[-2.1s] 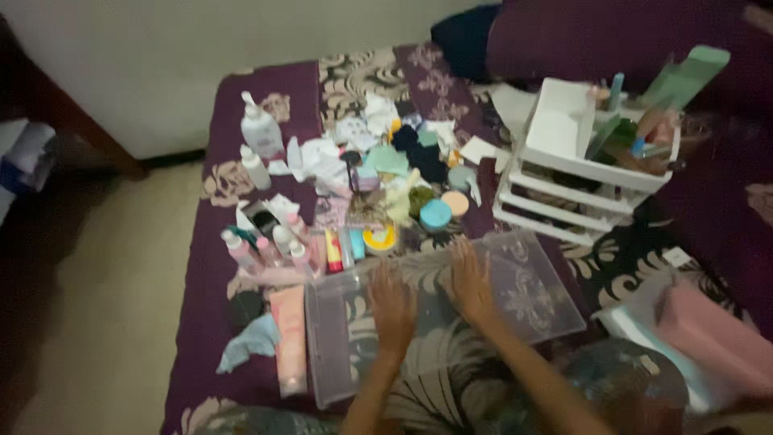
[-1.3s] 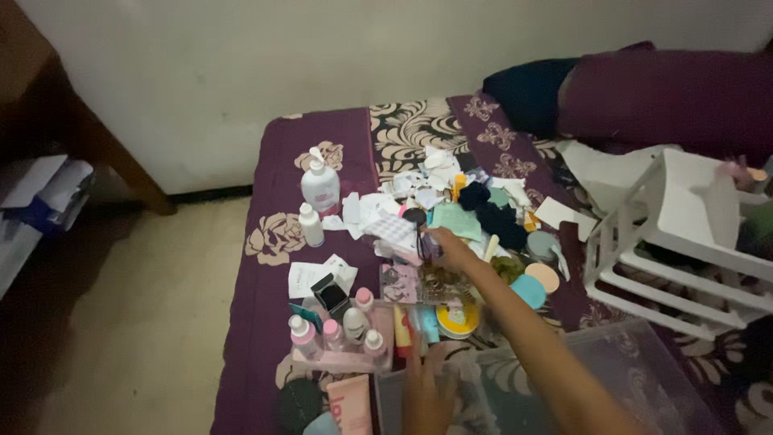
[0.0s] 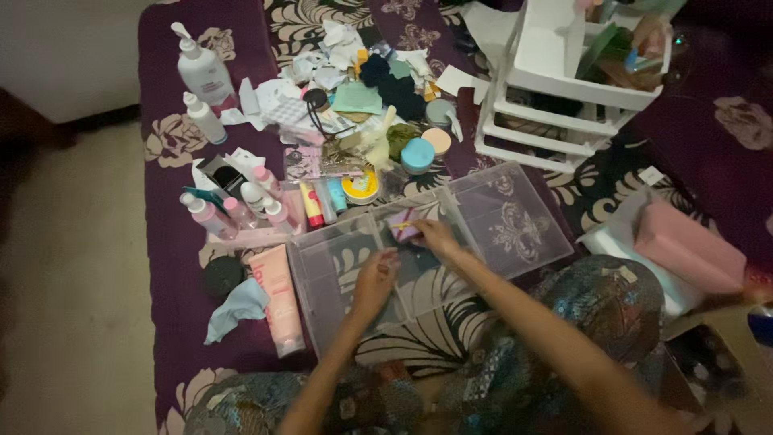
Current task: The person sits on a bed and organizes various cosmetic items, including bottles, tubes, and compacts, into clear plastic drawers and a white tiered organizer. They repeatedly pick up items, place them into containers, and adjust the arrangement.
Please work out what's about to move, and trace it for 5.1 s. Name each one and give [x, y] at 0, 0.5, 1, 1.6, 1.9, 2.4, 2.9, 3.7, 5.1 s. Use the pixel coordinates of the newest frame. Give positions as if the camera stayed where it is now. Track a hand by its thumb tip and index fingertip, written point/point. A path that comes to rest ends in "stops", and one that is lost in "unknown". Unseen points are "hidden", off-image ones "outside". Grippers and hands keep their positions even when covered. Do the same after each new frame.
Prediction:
small purple gift box with ribbon: [405, 225] [386, 215] stops
gold jewelry card: [343, 153] [343, 153] [343, 153] [343, 153] [333, 144] [363, 79] [391, 205] [373, 213] [355, 208]
small clear plastic packet: hidden hidden hidden hidden hidden [366, 119] [390, 242] [423, 215] [435, 209]
left hand: [397, 267]/[395, 251] [437, 310]/[425, 289] [441, 305]/[444, 292] [390, 235]/[383, 215] [391, 237]/[383, 217] [384, 227]/[376, 214] [366, 220]/[367, 204] [360, 232]/[361, 220] [351, 221]/[351, 216]
right hand: [415, 219]/[408, 226] [428, 227]/[423, 223] [423, 227]/[426, 216] [374, 162]/[376, 137] [352, 150]/[342, 136] [381, 96]/[382, 90] [408, 218]/[402, 213] [448, 205]/[444, 205] [457, 200]/[456, 197]

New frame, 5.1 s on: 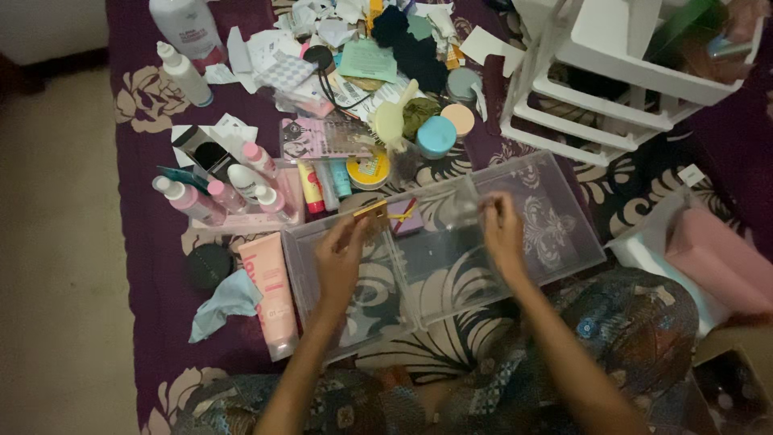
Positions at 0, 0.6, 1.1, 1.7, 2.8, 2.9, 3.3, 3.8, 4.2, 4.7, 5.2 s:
gold jewelry card: [370, 210] [367, 207] [374, 212] [378, 212] [395, 217] [405, 219] [424, 221] [431, 210] stops
small clear plastic packet: [459, 213] [443, 266] [444, 275] [444, 282] [446, 280] [446, 286] [477, 241] [505, 205] [500, 201] [496, 205] [476, 217]
left hand: [364, 226]/[364, 218] [361, 225]/[358, 216] [368, 226]/[365, 218] [372, 225]/[368, 216] [383, 222]/[375, 208] [392, 223]/[385, 208] [412, 226]/[407, 211] [421, 214]/[409, 206] [429, 213]/[418, 212] [423, 214]/[419, 208] [424, 217]/[425, 215]
right hand: [487, 205]/[485, 201] [439, 220]/[435, 216] [430, 242]/[433, 240] [438, 254]/[431, 239] [438, 273]/[434, 243] [439, 283]/[438, 259] [487, 233]/[489, 231] [518, 204]/[523, 202] [516, 202]/[518, 202] [512, 208]/[514, 208] [500, 215]/[498, 212]

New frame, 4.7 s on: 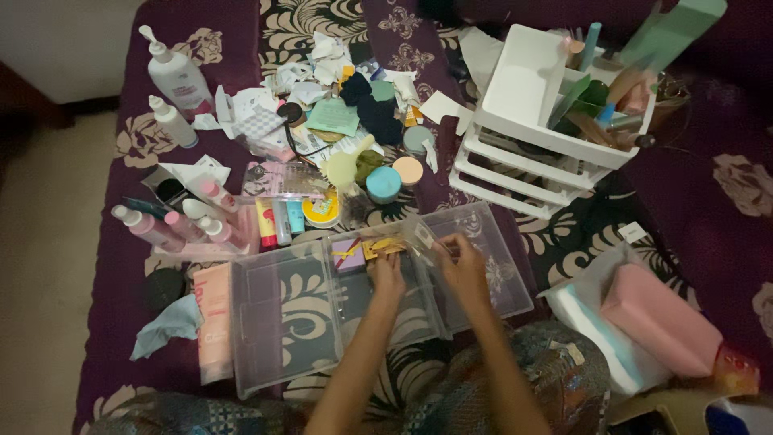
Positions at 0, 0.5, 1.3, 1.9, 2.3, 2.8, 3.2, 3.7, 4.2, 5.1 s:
gold jewelry card: [384, 248] [381, 249] [386, 306] stops
small clear plastic packet: [423, 242] [409, 252] [392, 251] [390, 277] [382, 278] [357, 287] [376, 312] [367, 296] [382, 275] [381, 280]
left hand: [381, 249]/[379, 243] [379, 252]/[383, 250] [360, 261]/[365, 260] [375, 265]/[383, 265] [377, 266]/[379, 281] [370, 284]/[378, 281] [374, 322]/[383, 324] [382, 295]/[384, 294] [370, 276]/[374, 267] [363, 262]/[368, 252]
right hand: [435, 245]/[440, 245] [430, 251]/[431, 248] [421, 250]/[417, 249] [392, 270]/[388, 251] [388, 266]/[387, 263] [384, 274]/[378, 276] [395, 264]/[389, 264] [399, 262]/[391, 255] [402, 257]/[402, 244] [386, 270]/[387, 255]

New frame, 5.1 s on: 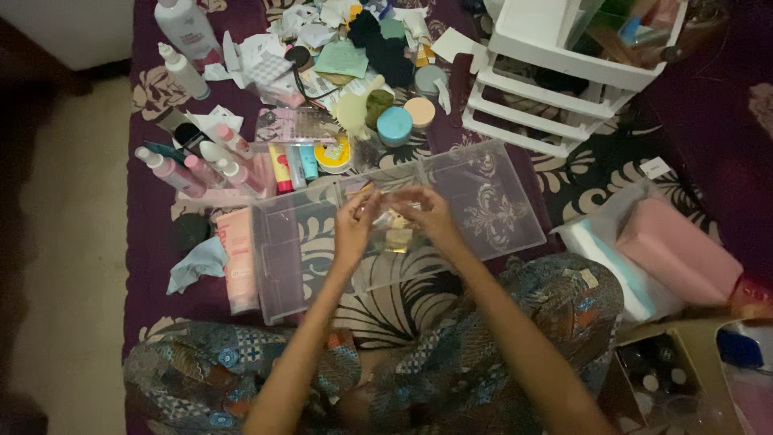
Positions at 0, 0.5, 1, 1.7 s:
small clear plastic packet: [393, 215] [388, 218] [379, 231] [401, 198]
left hand: [375, 197]/[379, 190] [381, 203]/[384, 197] [370, 244]/[366, 238] [367, 244]/[370, 234]
right hand: [397, 205]/[399, 192] [398, 208]/[398, 207] [392, 219]/[402, 193] [434, 181]/[434, 168]

